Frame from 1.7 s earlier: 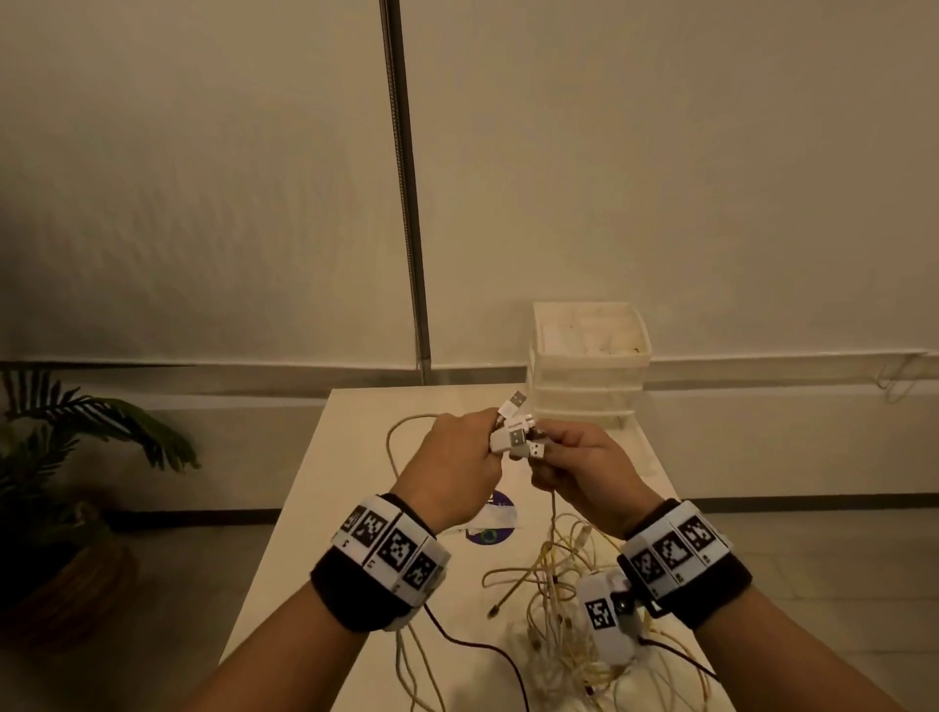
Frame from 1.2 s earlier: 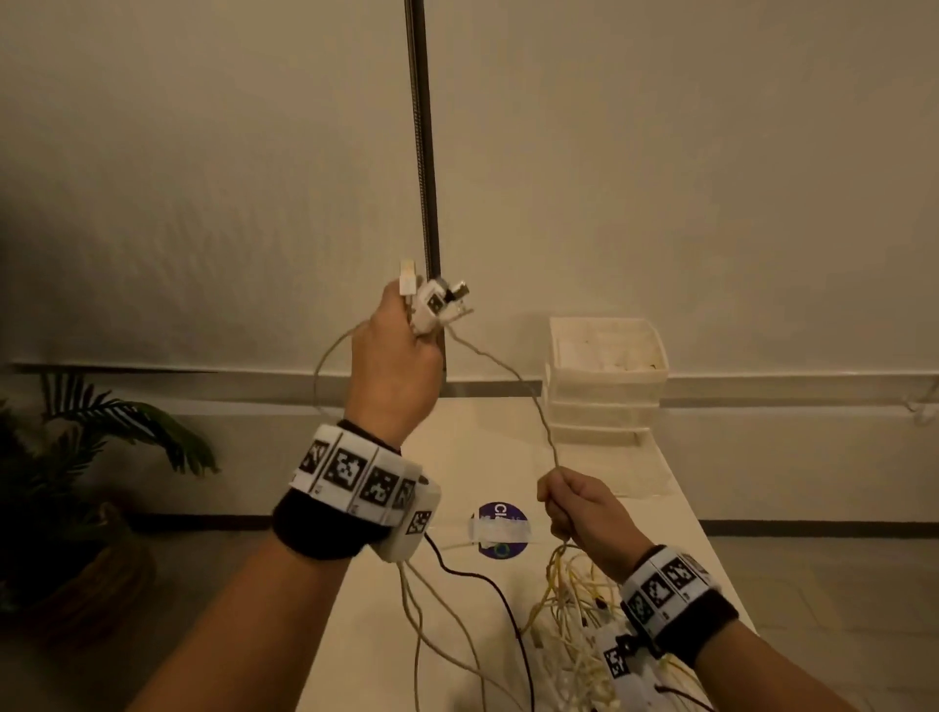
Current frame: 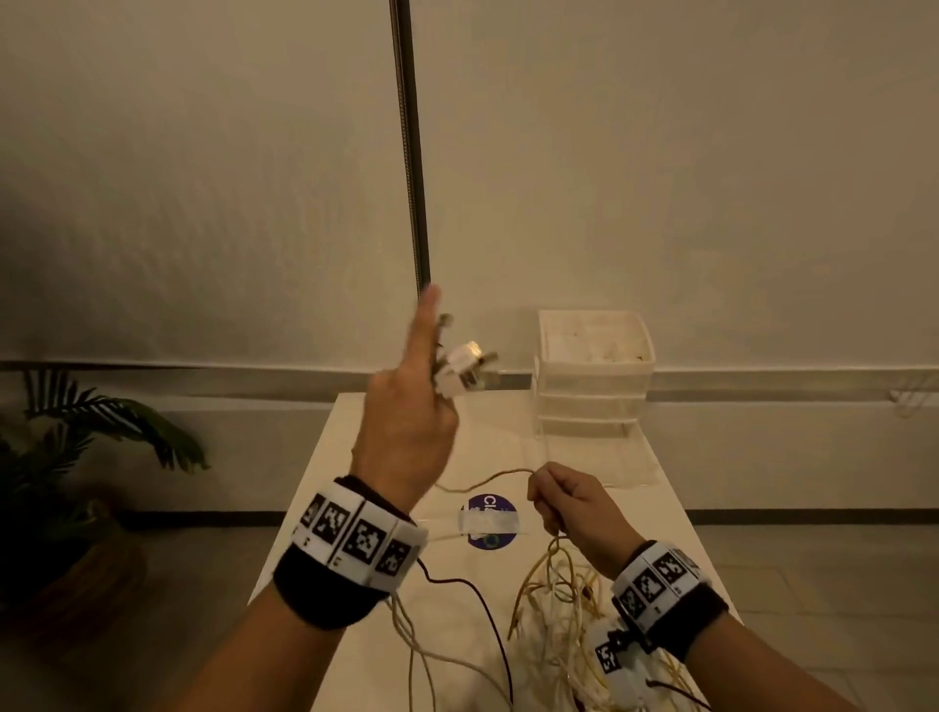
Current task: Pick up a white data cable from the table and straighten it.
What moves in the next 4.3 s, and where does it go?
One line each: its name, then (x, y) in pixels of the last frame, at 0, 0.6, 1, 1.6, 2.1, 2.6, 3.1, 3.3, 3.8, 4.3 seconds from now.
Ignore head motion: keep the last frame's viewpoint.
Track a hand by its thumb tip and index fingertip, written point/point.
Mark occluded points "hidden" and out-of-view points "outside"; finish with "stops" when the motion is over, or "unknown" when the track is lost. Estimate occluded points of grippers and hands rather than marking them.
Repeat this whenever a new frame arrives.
bunch of data cables: (461, 368) (483, 358) (445, 348) (503, 434) (511, 432) (479, 422) (465, 439) (453, 434) (496, 459) (482, 442)
white data cable: (499, 474) (514, 434) (521, 416) (543, 480) (522, 476) (520, 445) (519, 420) (514, 414) (519, 412) (534, 409)
tangle of yellow and white cables: (560, 624) (554, 619) (551, 609) (548, 615) (549, 623) (539, 610) (533, 592) (533, 592) (533, 597) (537, 589)
left hand: (443, 376)/(441, 289) (462, 372)/(485, 364) (423, 363)/(447, 354) (510, 436)/(510, 434) (491, 437)/(511, 449) (477, 423)/(489, 416) (486, 447)/(466, 453) (464, 428)/(448, 464) (524, 471)/(512, 478) (499, 448)/(495, 466)
right hand: (539, 473)/(532, 503) (532, 481)/(527, 512) (533, 478)/(523, 498) (530, 450)/(524, 452) (525, 486)/(509, 484) (529, 474)/(524, 470) (546, 460)/(545, 454) stops

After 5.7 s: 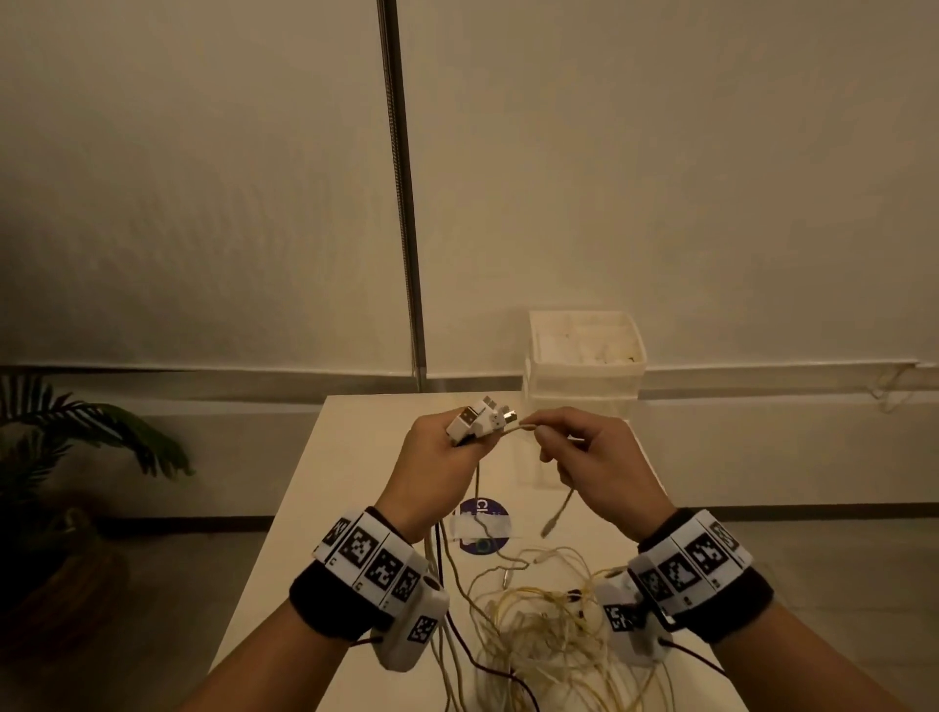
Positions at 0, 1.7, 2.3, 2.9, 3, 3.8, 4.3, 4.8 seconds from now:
bunch of data cables: (477, 421) hidden (401, 454) (465, 406) (481, 406) (458, 427) (220, 312) (454, 432)
white data cable: hidden (532, 561) (511, 573) (595, 492) (578, 495) (528, 641) (434, 503) (485, 475)

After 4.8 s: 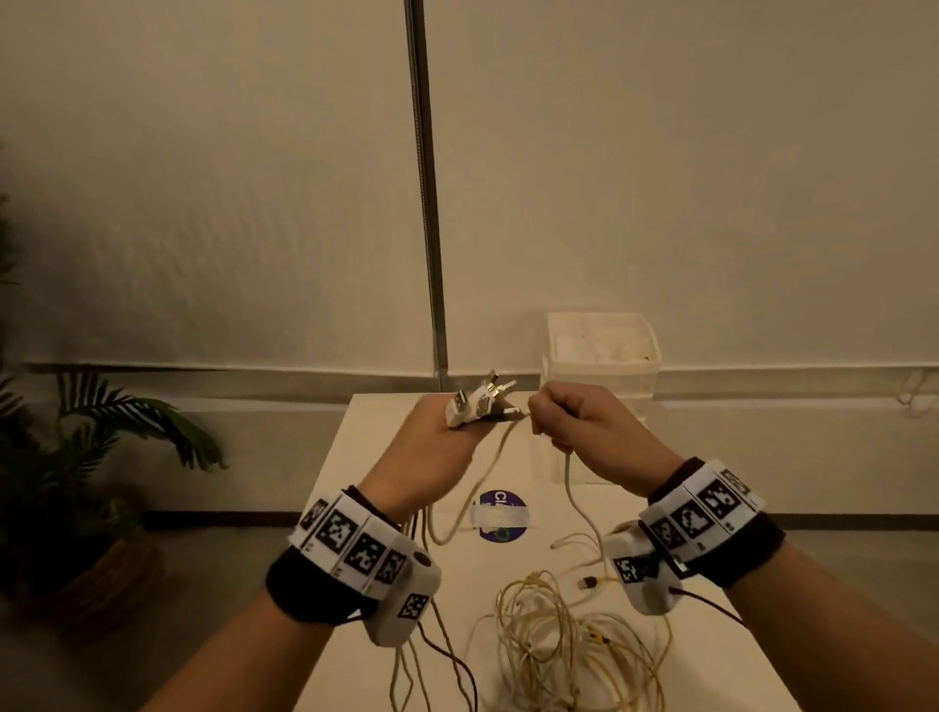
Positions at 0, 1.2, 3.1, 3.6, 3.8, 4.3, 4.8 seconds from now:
bunch of data cables: (478, 405) (490, 385) (379, 360) (383, 401) (385, 417) (389, 458) (388, 439)
white data cable: (506, 440) (551, 463) (591, 517) (521, 567) (493, 588) (420, 640) (441, 587)
left hand: (496, 403)/(505, 422) (501, 390)/(522, 381) (416, 370)/(418, 373) unknown
right hand: (531, 397)/(538, 432) (518, 379)/(516, 405) unknown

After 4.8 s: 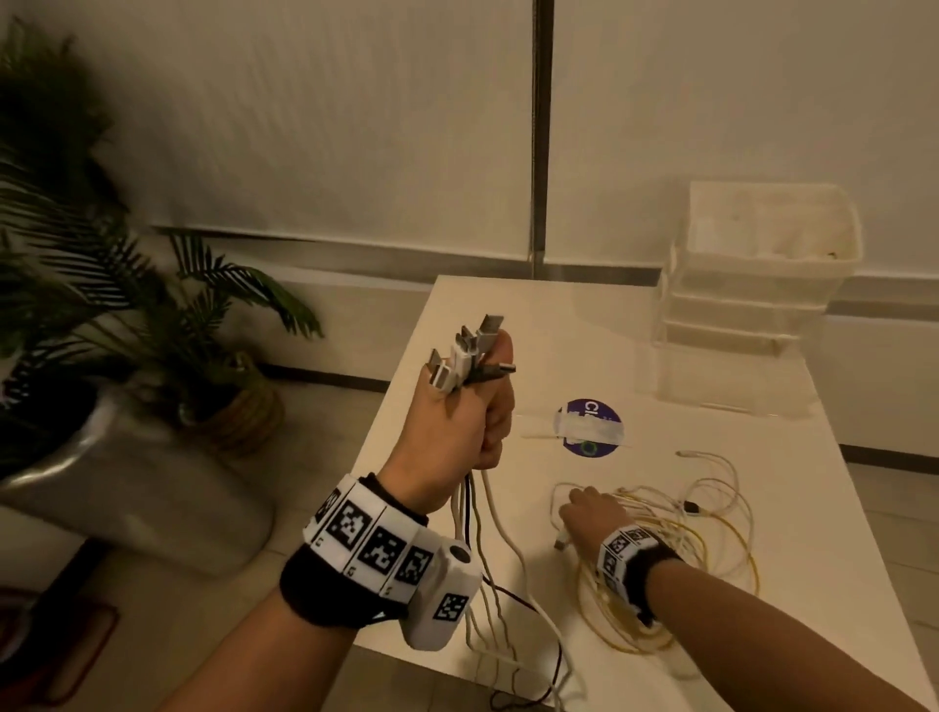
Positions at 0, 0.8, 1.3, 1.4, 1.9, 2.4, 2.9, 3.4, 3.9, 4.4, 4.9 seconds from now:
bunch of data cables: (464, 361) (563, 329) (560, 326) (551, 324) (625, 324) (339, 113) (658, 361) (415, 97) (489, 221) (547, 255) (669, 287)
white data cable: (521, 573) (583, 554) hidden hidden hidden hidden hidden hidden hidden hidden hidden
white data cable: (558, 506) (684, 431) (645, 311) (624, 308) (710, 581) (601, 394) (695, 514) (614, 304) (602, 341) (672, 343) (648, 402)
tangle of yellow and white cables: (653, 558) (653, 558) (653, 558) (653, 558) (653, 558) (653, 558) (699, 596) (621, 506) (655, 509) (659, 482) (642, 483)
left hand: (506, 353)/(479, 402) (592, 324)/(622, 375) (630, 313)/(694, 328) (621, 309)/(686, 327) (683, 338)/(740, 356) (398, 76)/(403, 187) (657, 370)/(664, 418) (454, 95)/(475, 142) (512, 234)/(518, 217) (623, 275)/(599, 260) (646, 294)/(660, 314)
right hand: (575, 529)/(574, 516) (692, 438)/(691, 454) (627, 353)/(601, 355) (616, 347)/(593, 355) (643, 382)/(622, 367) (698, 457)/(699, 498) (696, 343)/(679, 373) (674, 409)/(668, 438) (687, 362)/(667, 383) (715, 344)/(693, 361) (688, 334)/(667, 343)

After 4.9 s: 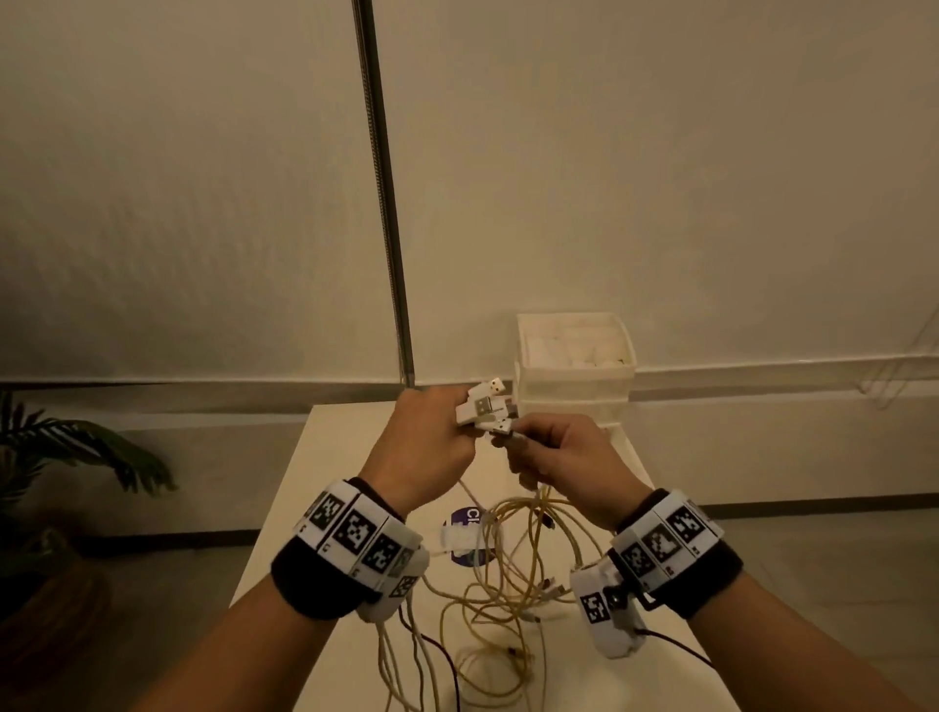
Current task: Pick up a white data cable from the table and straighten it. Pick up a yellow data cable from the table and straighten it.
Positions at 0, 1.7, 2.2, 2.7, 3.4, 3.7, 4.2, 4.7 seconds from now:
bunch of data cables: (487, 408) hidden hidden hidden (388, 503) (406, 487) (437, 414) (439, 404)
yellow data cable: hidden (511, 605) (511, 605) (511, 605) (517, 622) (525, 601) (523, 490) (491, 493)
tangle of yellow and white cables: (516, 580) (533, 606) stops

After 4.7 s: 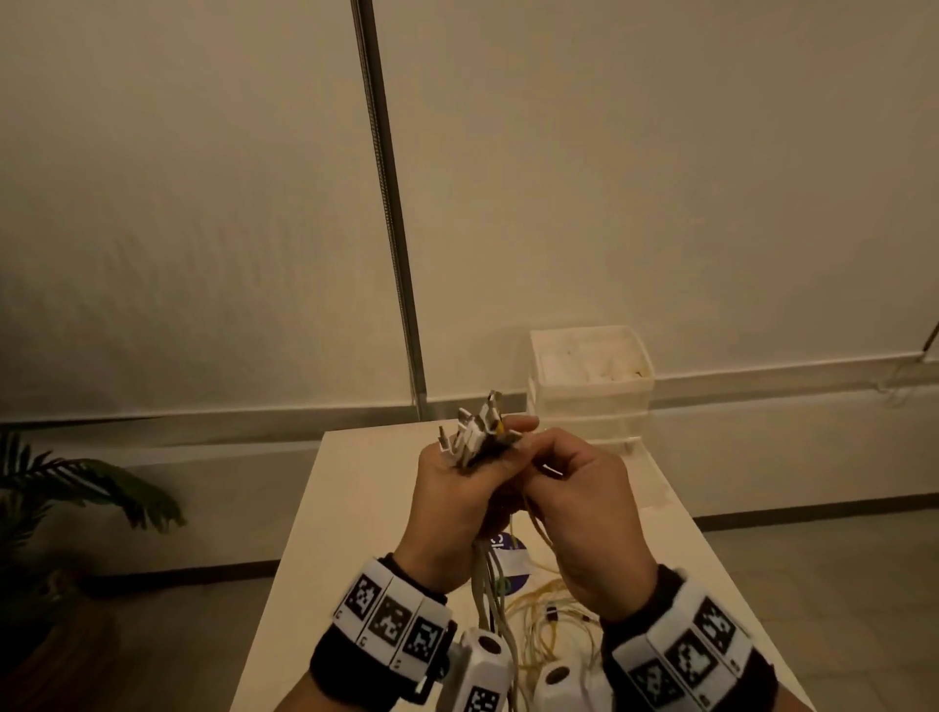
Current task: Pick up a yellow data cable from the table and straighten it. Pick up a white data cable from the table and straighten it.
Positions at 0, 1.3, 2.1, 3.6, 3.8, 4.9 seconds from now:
bunch of data cables: (478, 437) (507, 486) (248, 382) hidden (377, 600) (463, 541)
yellow data cable: (540, 531) (563, 595) (438, 437) hidden outside outside
white data cable: hidden hidden outside outside outside (597, 616)
left hand: (529, 443)/(533, 426) (527, 493)/(535, 504) (296, 369)/(303, 388) unknown
right hand: (507, 460)/(495, 446) (549, 458)/(551, 497) (581, 520)/(574, 549) unknown

